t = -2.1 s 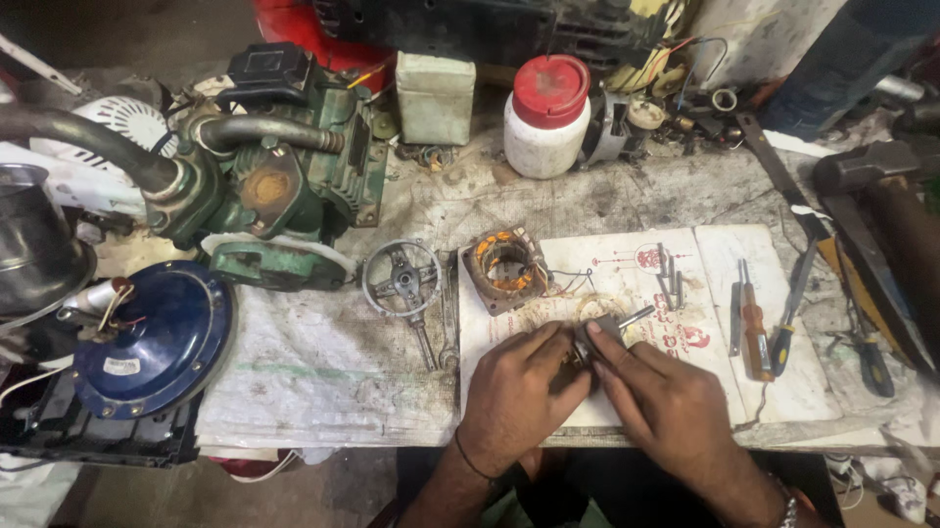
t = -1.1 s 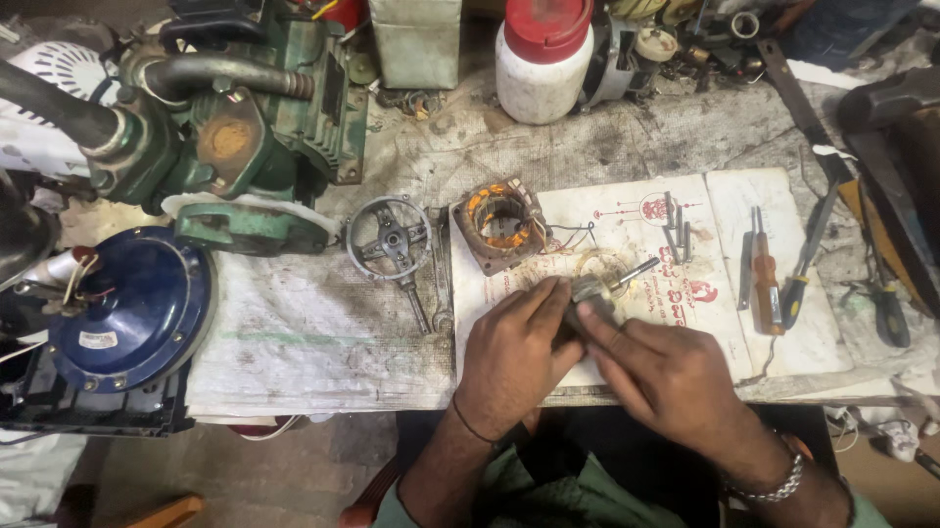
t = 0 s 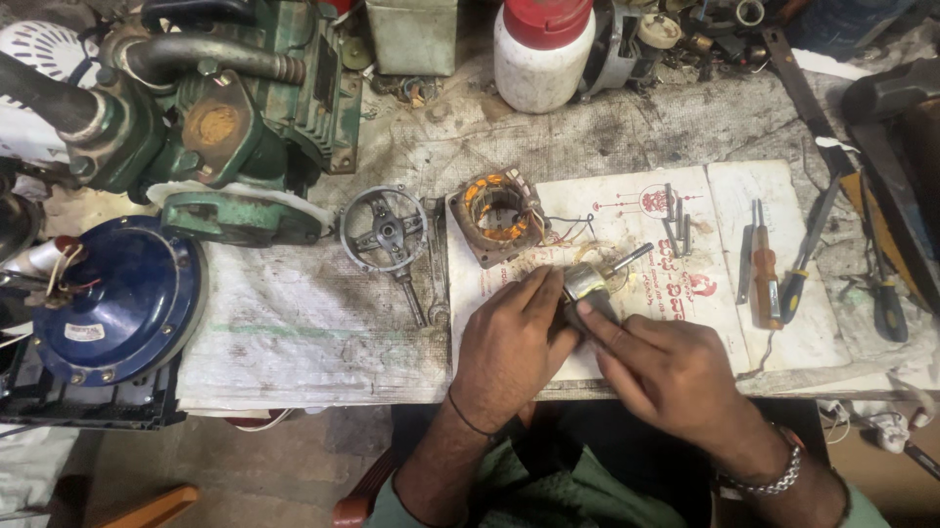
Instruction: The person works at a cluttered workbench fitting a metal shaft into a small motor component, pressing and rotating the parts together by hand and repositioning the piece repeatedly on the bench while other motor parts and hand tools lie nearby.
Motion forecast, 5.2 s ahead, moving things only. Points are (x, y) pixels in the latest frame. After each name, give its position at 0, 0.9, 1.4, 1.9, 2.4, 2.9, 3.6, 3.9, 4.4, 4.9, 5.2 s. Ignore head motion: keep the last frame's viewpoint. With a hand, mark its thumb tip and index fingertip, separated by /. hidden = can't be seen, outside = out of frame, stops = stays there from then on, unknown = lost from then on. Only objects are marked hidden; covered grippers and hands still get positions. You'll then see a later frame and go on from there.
small dark sandpaper piece: (592, 308) (586, 308) (593, 301) (615, 288) (607, 292) (592, 301) (586, 311) (604, 295) (612, 296) (611, 293) (600, 291)
right hand: (603, 354)/(586, 307) (599, 354)/(582, 308) (609, 350)/(591, 298) (620, 331)/(604, 282) (616, 336)/(603, 284) (608, 347)/(591, 300) (600, 357)/(578, 315) (614, 335)/(596, 295) (619, 333)/(603, 292) (617, 334)/(604, 287) (606, 338)/(596, 290)

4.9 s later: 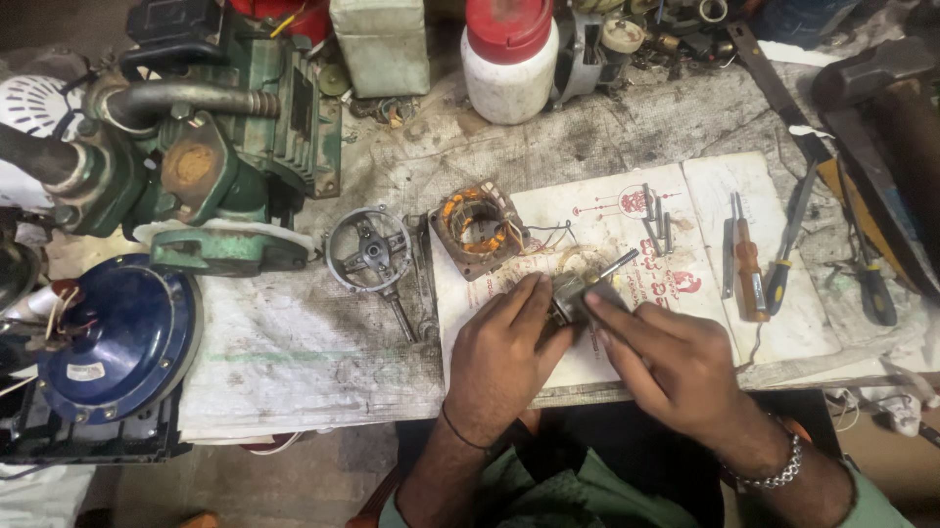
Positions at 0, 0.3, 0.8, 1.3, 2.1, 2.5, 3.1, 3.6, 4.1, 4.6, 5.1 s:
small dark sandpaper piece: (601, 295) (590, 293) (574, 303) (576, 311) (597, 291) (578, 307) (600, 290) (577, 308) (591, 296) (601, 292) (602, 290)
right hand: (611, 335)/(593, 290) (601, 340)/(586, 293) (586, 351)/(571, 300) (590, 357)/(567, 311) (606, 339)/(589, 290) (590, 355)/(571, 311) (609, 330)/(598, 286) (602, 354)/(580, 306) (605, 345)/(587, 301) (610, 334)/(598, 289) (612, 328)/(598, 290)

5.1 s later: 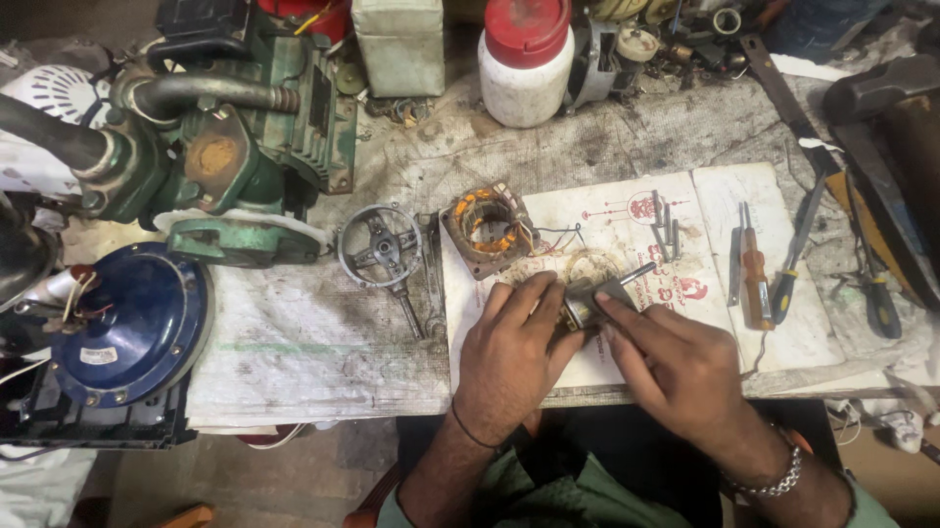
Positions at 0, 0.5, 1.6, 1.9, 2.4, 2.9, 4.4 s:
metal motor rotor with shaft: (582, 305) (582, 303) (584, 297) (584, 293) (593, 304) (599, 313) (588, 317)
small dark sandpaper piece: (608, 295) (599, 298) (612, 294) (587, 322) (658, 279) (654, 287) (631, 302)
left hand: (580, 343)/(558, 285) (577, 342)/(559, 285) (581, 330)/(560, 282) (571, 341)/(558, 286) (592, 345)/(578, 277) (578, 345)/(613, 293) (582, 362)/(556, 294)
right hand: (616, 332)/(604, 294) (609, 340)/(596, 297) (616, 334)/(605, 292) (606, 366)/(588, 328) (661, 314)/(659, 278) (660, 320)/(658, 287) (643, 329)/(635, 296)

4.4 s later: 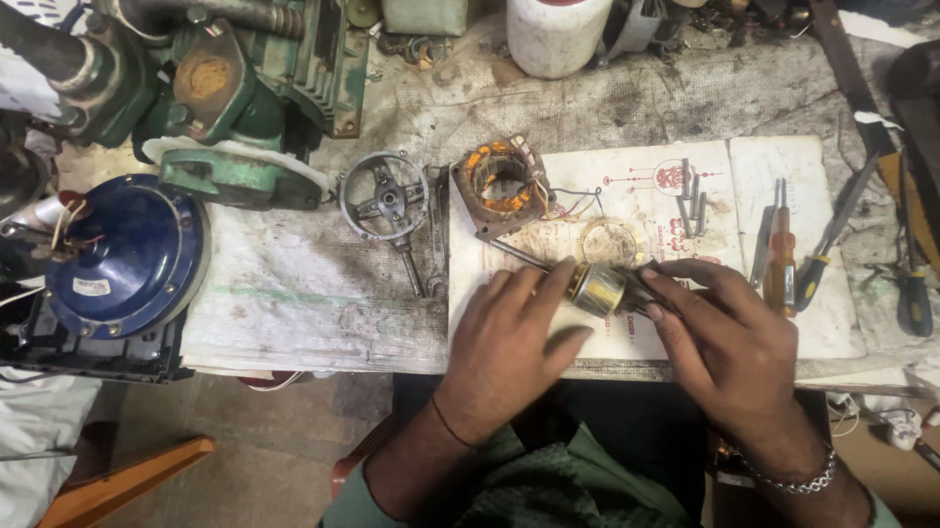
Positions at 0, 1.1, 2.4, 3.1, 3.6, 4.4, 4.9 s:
metal motor rotor with shaft: (596, 289) (621, 294) (616, 276) (618, 277) (624, 275) (609, 279) (602, 279)
small dark sandpaper piece: (643, 277) (676, 264) (637, 272) (633, 266) (640, 255) (627, 292) (616, 282)
left hand: (585, 335)/(566, 263) (610, 330)/(617, 255) (637, 304)/(611, 237) (645, 309)/(613, 243) (651, 314)/(617, 243) (626, 314)/(604, 249) (626, 316)/(612, 247)
right hand: (652, 306)/(649, 271) (688, 291)/(687, 259) (666, 298)/(646, 263) (683, 294)/(647, 257) (684, 288)/(652, 251) (667, 310)/(634, 285) (641, 306)/(622, 274)

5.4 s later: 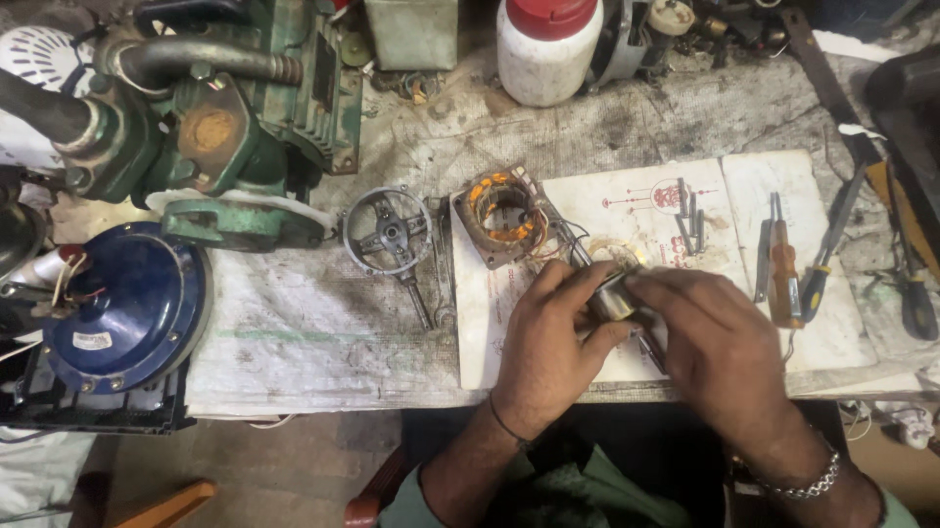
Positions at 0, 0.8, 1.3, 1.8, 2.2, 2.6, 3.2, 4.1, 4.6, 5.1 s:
small dark sandpaper piece: (630, 283) (620, 298) (623, 296) (630, 281) (616, 314) (625, 298) (625, 293) (623, 308) stops
right hand: (654, 311)/(634, 284) (655, 322)/(627, 292) (666, 318)/(631, 292) (656, 311)/(638, 281) (652, 345)/(620, 307) (659, 331)/(634, 298) (666, 323)/(638, 289) (664, 333)/(630, 305) stops

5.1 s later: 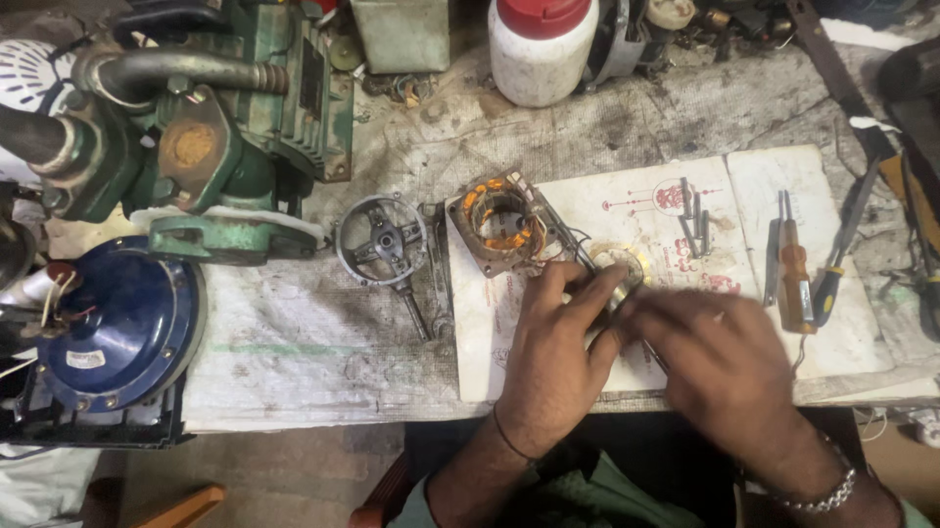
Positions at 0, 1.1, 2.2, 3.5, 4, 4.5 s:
small dark sandpaper piece: (627, 308) (623, 305) (628, 285) (624, 289) (621, 303) (620, 303)
left hand: (625, 336)/(622, 269) (630, 331)/(618, 266) (630, 330)/(615, 263) (623, 331)/(611, 266) (615, 334)/(609, 269) (612, 333)/(597, 272)
right hand: (667, 332)/(639, 305) (669, 342)/(628, 304) (666, 325)/(639, 284) (649, 331)/(626, 299) (652, 341)/(624, 311) (657, 344)/(618, 310)

